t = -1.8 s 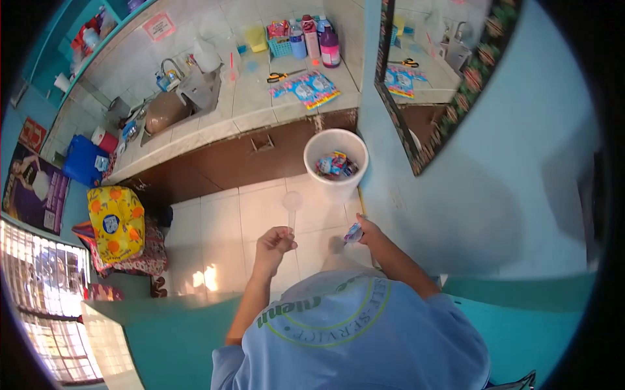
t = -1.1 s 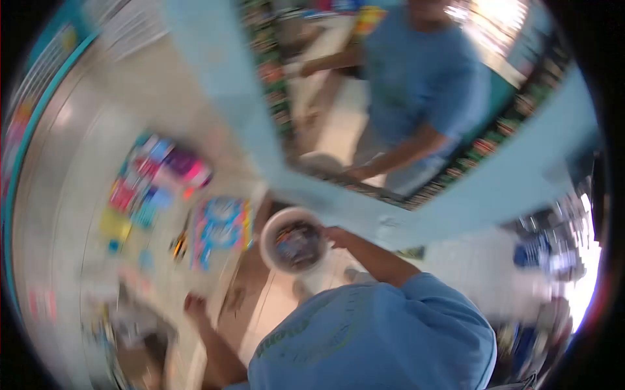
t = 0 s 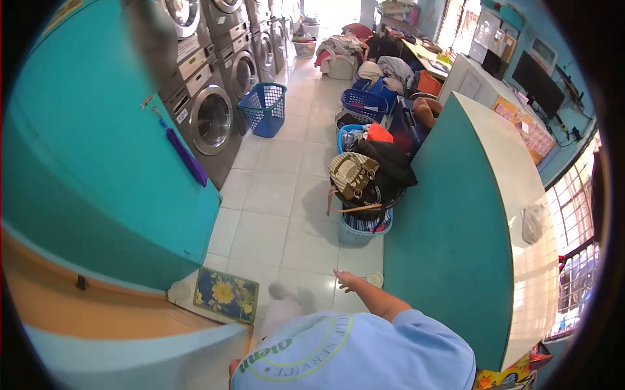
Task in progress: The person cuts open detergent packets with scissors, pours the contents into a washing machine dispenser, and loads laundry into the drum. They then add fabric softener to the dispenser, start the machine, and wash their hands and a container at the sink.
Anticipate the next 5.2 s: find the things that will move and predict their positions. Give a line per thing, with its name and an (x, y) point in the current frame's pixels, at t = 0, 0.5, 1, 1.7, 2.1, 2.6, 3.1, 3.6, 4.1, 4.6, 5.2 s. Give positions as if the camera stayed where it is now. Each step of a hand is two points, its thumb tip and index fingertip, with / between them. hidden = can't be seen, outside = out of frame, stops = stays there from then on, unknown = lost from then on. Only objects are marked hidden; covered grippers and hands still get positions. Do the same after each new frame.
blue laundry basket with green rim: (264, 108) (264, 108) (264, 108) (264, 108) (268, 101) (289, 66) (304, 42) (301, 43) (304, 42) (308, 39) (316, 20)
left hand: (244, 358)/(232, 354) (216, 200)/(212, 202) (263, 106)/(261, 111) (256, 102)/(258, 111) (270, 87)/(271, 91) (286, 52)/(285, 52) (295, 30)/(296, 32) (292, 24)/(291, 26) (289, 16)/(288, 17) (281, 16)/(281, 18) (285, 27)/(283, 28)
right hand: (333, 268)/(337, 276) (329, 139)/(321, 149) (359, 108)/(348, 108) (340, 78)/(333, 84) (324, 69)/(322, 73) (313, 47)/(312, 51) (307, 30)/(307, 32) (309, 29)/(311, 32) (310, 29)/(312, 31) (311, 27)/(313, 29) (320, 10)/(320, 12)

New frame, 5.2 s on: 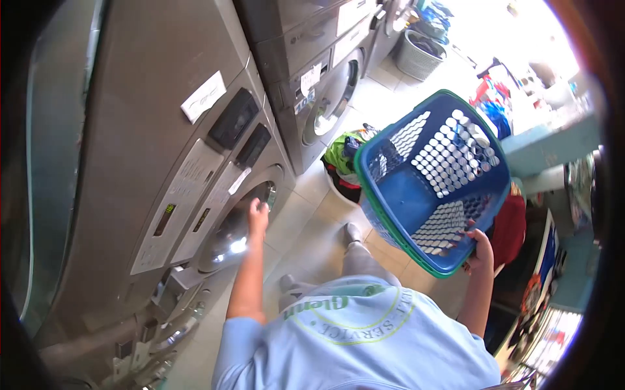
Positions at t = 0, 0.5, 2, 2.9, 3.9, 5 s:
blue laundry basket with green rim: (433, 183) (454, 146) (334, 221) (303, 230) stops
round washer door: (240, 222) (241, 221) (223, 322) stops
pale pink garment: hidden hidden hidden (228, 181) (226, 190) (225, 198)
left hand: (266, 207)/(259, 202) (279, 187)/(277, 185) (198, 358)/(204, 360) (234, 189)/(217, 178) (229, 203)/(221, 198) (226, 195)/(222, 192)
right hand: (471, 235)/(469, 222) (504, 178)/(497, 170) (376, 260)/(379, 245) (323, 259)/(329, 249) (324, 246)/(332, 245) (323, 249)/(326, 249)

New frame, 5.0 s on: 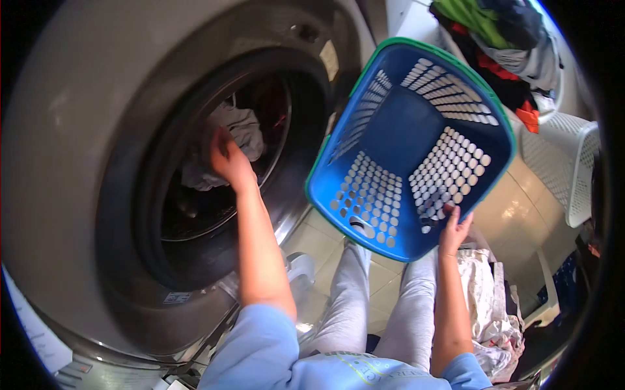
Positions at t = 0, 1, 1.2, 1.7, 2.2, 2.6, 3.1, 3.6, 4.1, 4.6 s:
blue laundry basket with green rim: (410, 150) (510, 223) (510, 223) (511, 266) hidden hidden hidden hidden hidden hidden
round washer door: (300, 288) (300, 288) (300, 288) (293, 284) (318, 312) (346, 303) (280, 233) (277, 150) (263, 212) (246, 293)
left hand: (226, 135)/(218, 129) (358, 342)/(356, 327) (311, 373)/(290, 361) (259, 373)/(244, 368) outside outside (331, 389)/outside (261, 60)/(309, 69) (268, 46)/(290, 39) (326, 308)/(339, 300)
right hand: (456, 209)/(459, 204) (485, 275)/(476, 272) (482, 271)/(474, 267) (491, 307)/(485, 302) unknown

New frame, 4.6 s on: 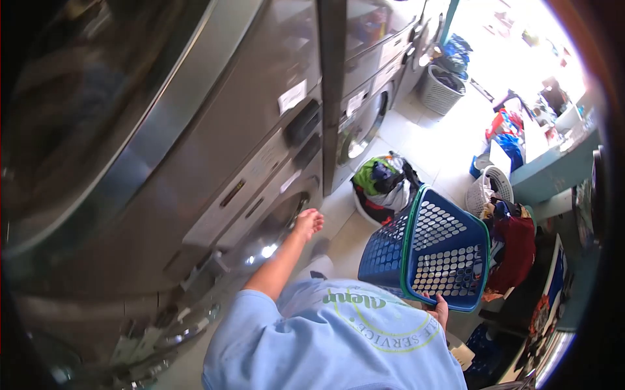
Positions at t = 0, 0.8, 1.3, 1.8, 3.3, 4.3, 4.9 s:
blue laundry basket with green rim: (428, 250) (312, 349) (292, 354) (356, 329) (376, 301) (506, 274) (451, 352)
washer detergent drawer: (207, 274) (212, 275) (224, 289) stops
left hand: (313, 211)/(314, 212) (212, 307)/(190, 294) (241, 336)/(219, 322) (270, 255)/(269, 238) (291, 213)/(276, 198) (312, 314)/(316, 283) (269, 378)/(266, 365)
right hand: (440, 293)/(433, 295) (398, 304)/(395, 306) (382, 313)/(379, 313) (375, 316)/(374, 317) (365, 318)/(368, 318) (472, 288)/(476, 287) (379, 299)/(382, 296)

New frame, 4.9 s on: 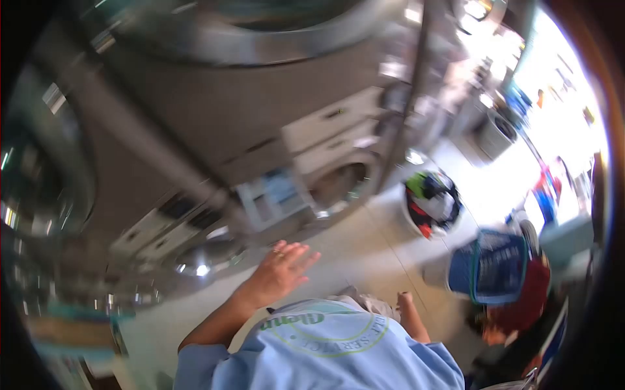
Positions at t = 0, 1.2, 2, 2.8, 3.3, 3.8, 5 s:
left hand: (304, 278)/(315, 252) (154, 379)/(153, 381) (117, 387)/outside unknown
right hand: (399, 291)/(402, 290) (169, 300)/(172, 297) (105, 332)/(109, 330) (83, 329)/(84, 328) (85, 349)/(86, 347) (84, 361)/(85, 359) (79, 369)/(80, 368)

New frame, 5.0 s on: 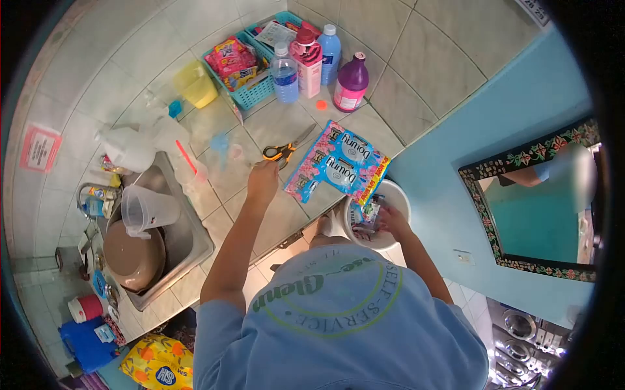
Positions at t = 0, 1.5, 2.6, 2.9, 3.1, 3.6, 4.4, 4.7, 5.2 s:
orange and black scissors: (287, 149) (256, 198) (289, 205) (299, 198) (302, 196) (306, 188) stops
left hand: (277, 168)/(277, 165) (254, 215)/(253, 197) (284, 221)/(291, 215) (297, 210)/(302, 207) (301, 207)/(306, 203) (305, 199)/(312, 193) stops
right hand: (378, 213)/(378, 212) (317, 170)/(317, 173) (360, 193)/(359, 192) (359, 184)/(355, 183) (352, 178)/(351, 180) (346, 174)/(341, 169) stops

